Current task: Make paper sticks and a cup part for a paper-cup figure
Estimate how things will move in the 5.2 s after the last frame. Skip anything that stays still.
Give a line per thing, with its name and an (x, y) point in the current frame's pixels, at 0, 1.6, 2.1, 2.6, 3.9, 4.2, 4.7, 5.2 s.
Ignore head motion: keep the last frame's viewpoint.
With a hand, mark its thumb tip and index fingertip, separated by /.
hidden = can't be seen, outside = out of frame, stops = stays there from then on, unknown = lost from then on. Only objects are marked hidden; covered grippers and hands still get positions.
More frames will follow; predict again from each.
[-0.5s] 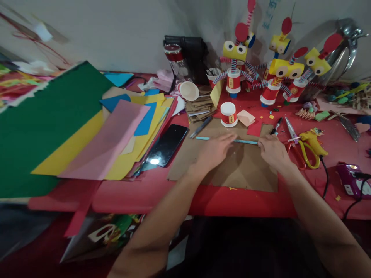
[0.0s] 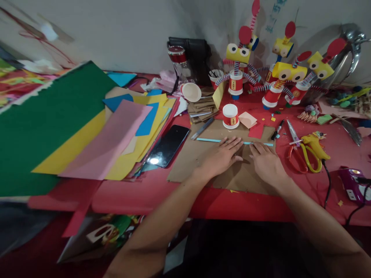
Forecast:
pink paper sheet: (108, 142) (115, 140) (114, 138) (113, 135) (232, 185) (232, 177) (234, 174) (235, 174)
left hand: (242, 157)/(244, 143) (116, 163)/(104, 175) unknown
right hand: (253, 154)/(248, 146) (249, 163)/(238, 165) (248, 163)/(238, 165) (247, 163)/(237, 165) (273, 191)/(257, 181) (271, 175)/(267, 173) (269, 172)/(268, 158) (269, 174)/(266, 168)

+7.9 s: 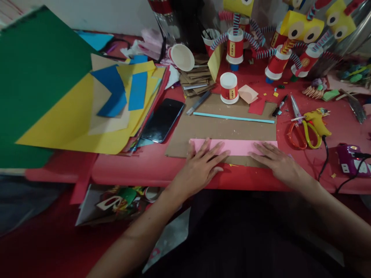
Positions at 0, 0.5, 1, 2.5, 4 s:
pink paper sheet: (234, 148) (233, 147) (234, 148) (247, 120) (212, 99)
left hand: (219, 165)/(229, 152) (194, 160)/(201, 151) (230, 150)/(231, 148) (214, 97)/(213, 94) (225, 107)/(217, 100)
right hand: (274, 160)/(249, 154) (293, 165)/(268, 152) (289, 162)/(269, 148) (250, 120)/(247, 125) (299, 137)/(296, 129)

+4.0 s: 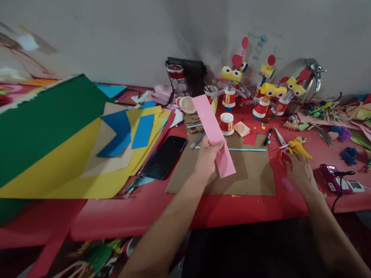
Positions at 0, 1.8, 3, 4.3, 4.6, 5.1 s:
pink paper sheet: (214, 136) (200, 122) (196, 118) (204, 128) (233, 140) (227, 141)
red and yellow scissors: (285, 148) (250, 155) (242, 162) (249, 155) (257, 149) (252, 154)
left hand: (225, 142)/(218, 136) (210, 132)/(197, 121) (212, 132)/(182, 111) (216, 132)/(186, 109) (247, 155)/(221, 125) (240, 149)/(235, 146)
right hand: (288, 160)/(284, 153) (258, 154)/(246, 172) (252, 157)/(235, 174) (257, 156)/(243, 164) (244, 165)/(251, 157) (241, 170)/(246, 161)

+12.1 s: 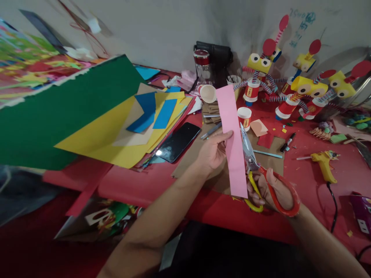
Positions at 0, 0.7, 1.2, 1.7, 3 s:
pink paper sheet: (234, 142) (233, 147) (231, 150) (237, 158) (235, 165)

